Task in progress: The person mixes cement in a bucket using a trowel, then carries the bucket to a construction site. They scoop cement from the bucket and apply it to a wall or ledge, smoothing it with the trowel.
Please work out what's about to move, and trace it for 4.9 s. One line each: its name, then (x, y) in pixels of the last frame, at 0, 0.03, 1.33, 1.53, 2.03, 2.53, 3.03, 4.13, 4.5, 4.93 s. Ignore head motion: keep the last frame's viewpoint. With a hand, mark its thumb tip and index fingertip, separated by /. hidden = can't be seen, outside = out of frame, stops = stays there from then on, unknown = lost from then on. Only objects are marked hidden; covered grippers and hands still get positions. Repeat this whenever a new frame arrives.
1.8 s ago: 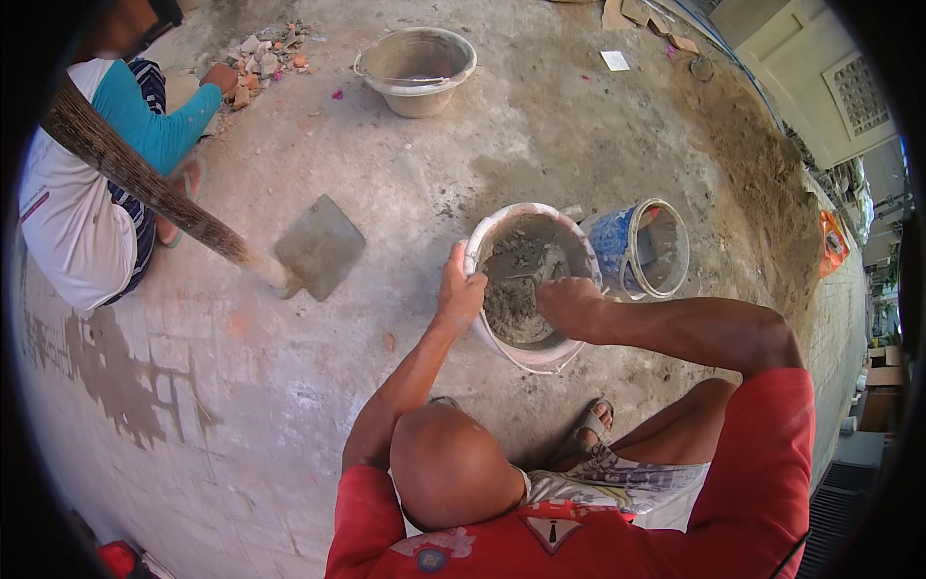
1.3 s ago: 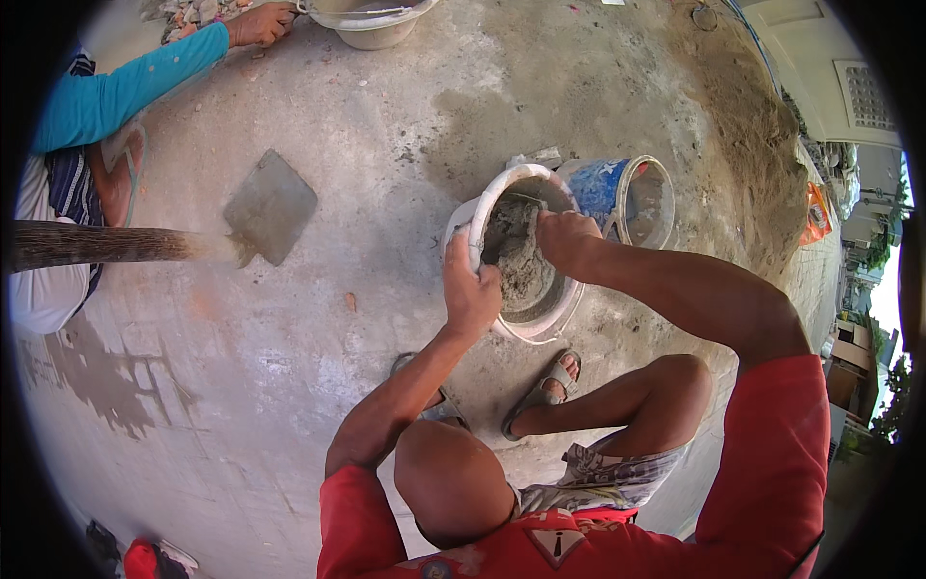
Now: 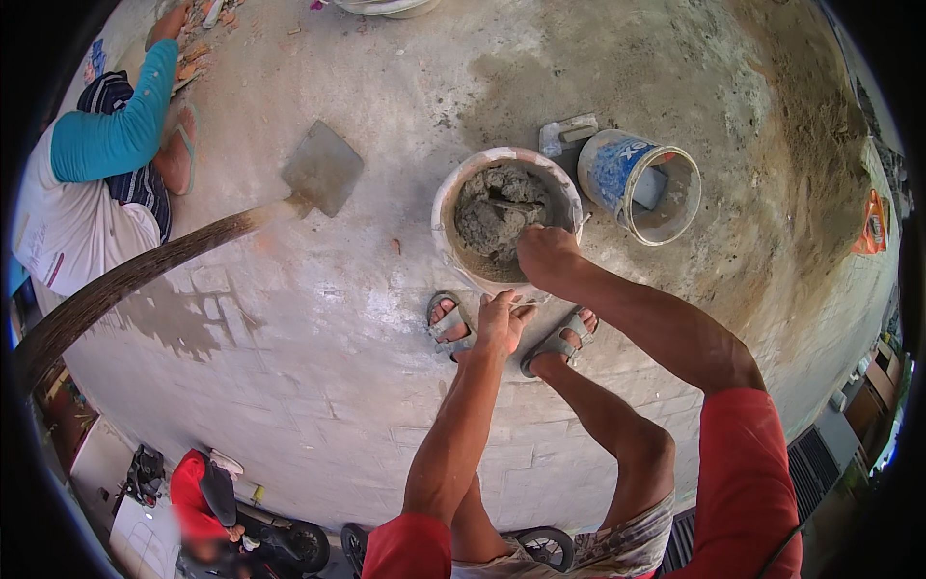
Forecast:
pale pink bucket of cement with wire handle: (506, 220) (507, 219) (362, 350) (315, 407) (625, 394) (781, 347) (840, 316) (871, 293) (869, 291) (880, 269)
metal trowel with wooden handle: (515, 216) (516, 218) (372, 374) (323, 436) (602, 425) (764, 371) (833, 327) (867, 304) hidden hidden
left hand: (509, 293)/(500, 288) (509, 292)/(501, 287) (293, 349)/(295, 368) (284, 377)/(291, 398) (608, 392)/(617, 417) (796, 330)/(797, 344) (853, 301)/(855, 308) (875, 292)/(876, 296) (878, 283)/(876, 285) (884, 269)/(884, 271)
right hand: (535, 264)/(536, 247) (534, 267)/(536, 251) (659, 523)/(667, 505) (650, 515)/(642, 513) (752, 479)/(759, 466) (799, 476)/(803, 469) (706, 510)/(703, 508) (831, 402)/(830, 401) (877, 364)/(876, 362) (875, 351)/(872, 350)

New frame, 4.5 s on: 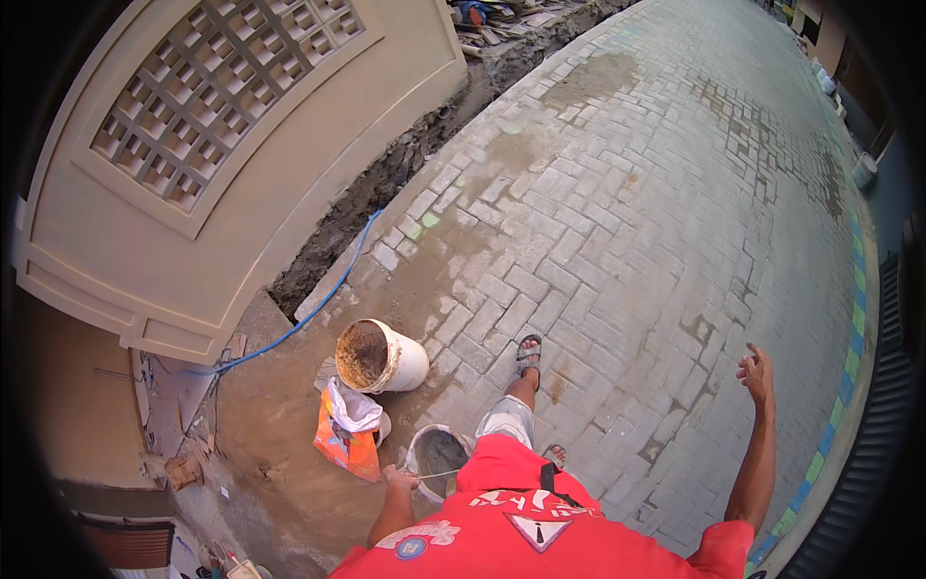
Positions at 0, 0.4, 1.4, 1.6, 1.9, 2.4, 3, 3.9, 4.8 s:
pale pink bucket of cement with wire handle: (440, 460) (452, 373) (462, 195) (453, 174) (442, 146) (455, 112) (512, 111) (570, 64) (569, 36)
metal trowel with wooden handle: hidden hidden (476, 198) (467, 174) (454, 145) (467, 109) (525, 111) (581, 67) (577, 37)
left hand: (392, 467)/(402, 467) (425, 392)/(428, 392) (443, 207)/(445, 203) (447, 185)/(449, 182) (440, 157)/(443, 153) (449, 119)/(453, 115) (502, 115)/(504, 110) (554, 63)/(559, 61) (562, 36)/(566, 36)
right hand: (748, 362)/(749, 348) (746, 302)/(745, 305) (568, 52)/(567, 55) (567, 52)/(568, 57) (526, 42)/(527, 47) (526, 33)/(528, 38) (600, 36)/(602, 41) (647, 27)/(652, 29) (641, 18)/(642, 23)

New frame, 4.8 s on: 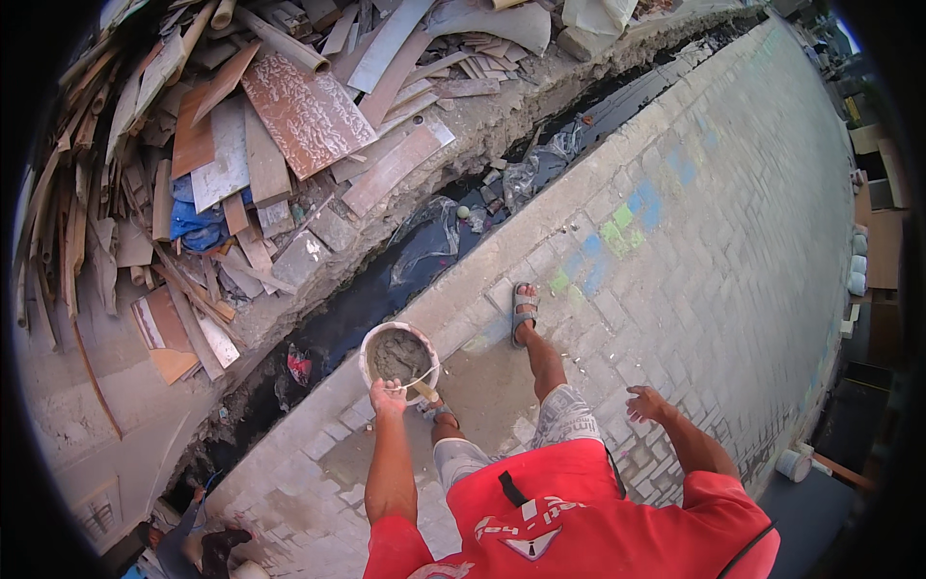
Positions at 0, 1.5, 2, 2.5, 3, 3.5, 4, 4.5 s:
pale pink bucket of cement with wire handle: (399, 360) (397, 414) (335, 514) (275, 511) (248, 497) (248, 482) stops
metal trowel with wooden handle: (415, 381) hidden (361, 511) (296, 500) (251, 488) (259, 480) stops
left hand: (375, 377)/(382, 383) (381, 419)/(390, 415) (316, 528)/(322, 524) (266, 521)/(270, 518) (234, 503)/(237, 501) (253, 496)/(255, 496) (247, 495)/(254, 501) (258, 511)/(268, 519)
right hand: (630, 402)/(628, 388) (534, 323)/(533, 316) (422, 309)/(428, 300) (224, 364)/(229, 351) (234, 417)/(241, 404) (219, 463)/(220, 459) (248, 489)/(249, 486) (219, 468)/(216, 467)

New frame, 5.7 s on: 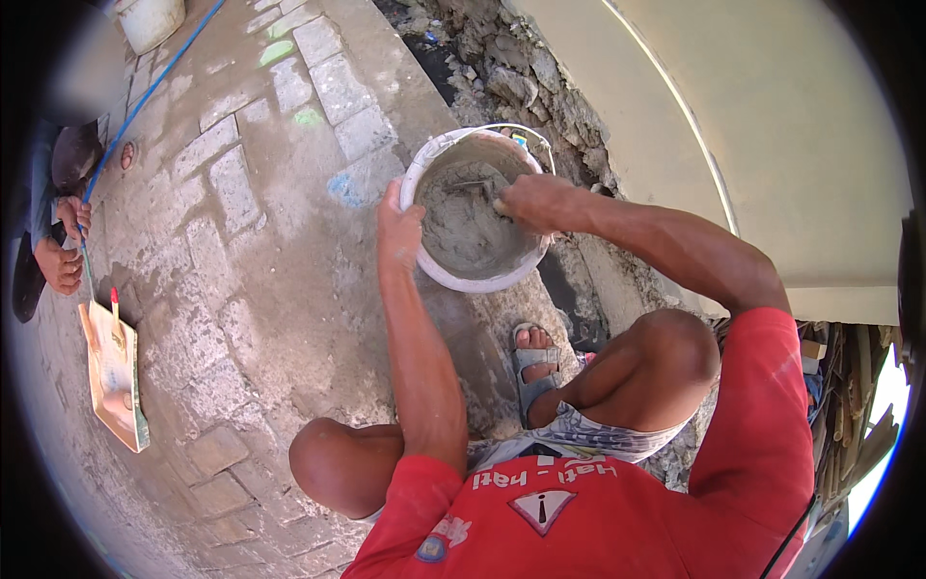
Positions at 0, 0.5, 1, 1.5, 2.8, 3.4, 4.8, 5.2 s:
pale pink bucket of cement with wire handle: (476, 208) (476, 210) (490, 208) (491, 207) (494, 208) (488, 207) (497, 207) (505, 207)
metal trowel with wooden handle: (483, 191) (502, 196) (502, 201) (509, 206) (521, 196) (518, 185) (509, 199) (564, 166)
left hand: (418, 208)/(414, 179) (419, 213)/(416, 181) (431, 201)/(432, 171) (440, 198)/(438, 168) (441, 201)/(440, 173) (436, 200)/(433, 172) (447, 199)/(448, 170) (457, 197)/(457, 168)
right hand: (526, 214)/(524, 209) (550, 225)/(551, 221) (547, 219)/(555, 215) (538, 228)/(540, 224) (548, 206)/(556, 206) (571, 221)/(576, 212) (546, 234)/(553, 224) (607, 208)/(611, 200)

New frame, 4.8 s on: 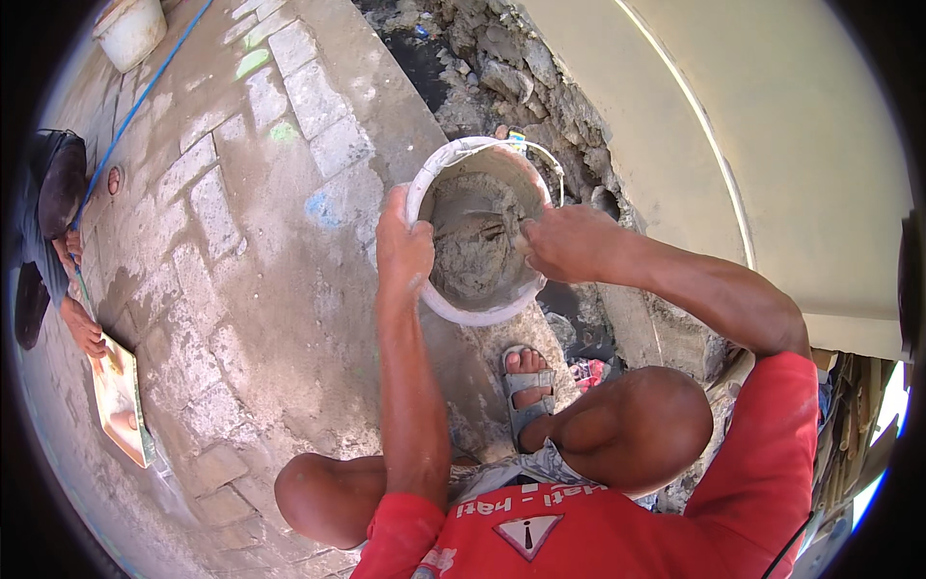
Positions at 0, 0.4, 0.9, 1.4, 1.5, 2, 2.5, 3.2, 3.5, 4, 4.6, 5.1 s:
pale pink bucket of cement with wire handle: (479, 230) (489, 230) (486, 230) (494, 232) (495, 232) (500, 232) (502, 233) (493, 231) (485, 232) (451, 236) (445, 239) (436, 239)
metal trowel with wooden handle: (492, 221) (552, 184) (507, 245) (591, 214) (574, 223) (534, 291) (518, 305) (549, 295) (590, 305) (587, 282) (601, 258) (614, 266)
left hand: (422, 224)/(422, 191) (433, 221)/(433, 188) (431, 223)/(429, 188) (439, 226)/(440, 191) (440, 226)/(442, 191) (448, 234)/(450, 195) (448, 234)/(447, 196) (439, 228)/(439, 188) (428, 232)/(427, 184) (398, 245)/(375, 193) (393, 247)/(364, 197) (384, 244)/(352, 197)
right hand: (535, 257)/(544, 245) (603, 230)/(609, 219) (553, 279)/(546, 264) (660, 232)/(641, 207) (642, 234)/(621, 214) (572, 314)/(560, 286) (541, 330)/(535, 303) (557, 330)/(562, 303) (590, 334)/(600, 318) (584, 313)/(591, 305) (600, 285)/(599, 282) (614, 290)/(617, 283)

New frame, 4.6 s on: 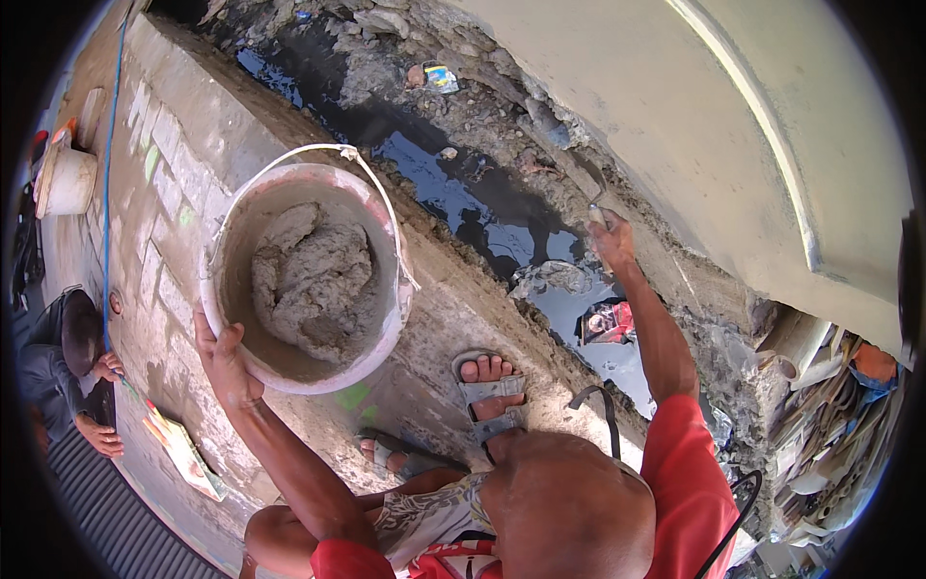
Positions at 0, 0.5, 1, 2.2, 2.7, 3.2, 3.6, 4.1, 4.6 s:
metal trowel with wooden handle: (584, 184) (603, 193) (618, 197) (415, 258) (412, 303) (461, 287) (589, 258) (599, 219) (609, 216)
left hand: (236, 332)/(209, 288) (233, 329)/(209, 287) (235, 326)/(215, 283) (256, 289)/(243, 252) (257, 277)/(249, 247) (244, 289)/(231, 254) (229, 299)/(216, 268) (227, 310)/(210, 280) (229, 311)/(212, 279)
right hand: (590, 223)/(592, 216) (607, 227)/(614, 214) (623, 233)/(632, 218) (488, 246)/(457, 224) (465, 320)/(439, 295) (488, 315)/(482, 288) (586, 292)/(596, 273) (603, 251)/(607, 239) (616, 246)/(614, 241)

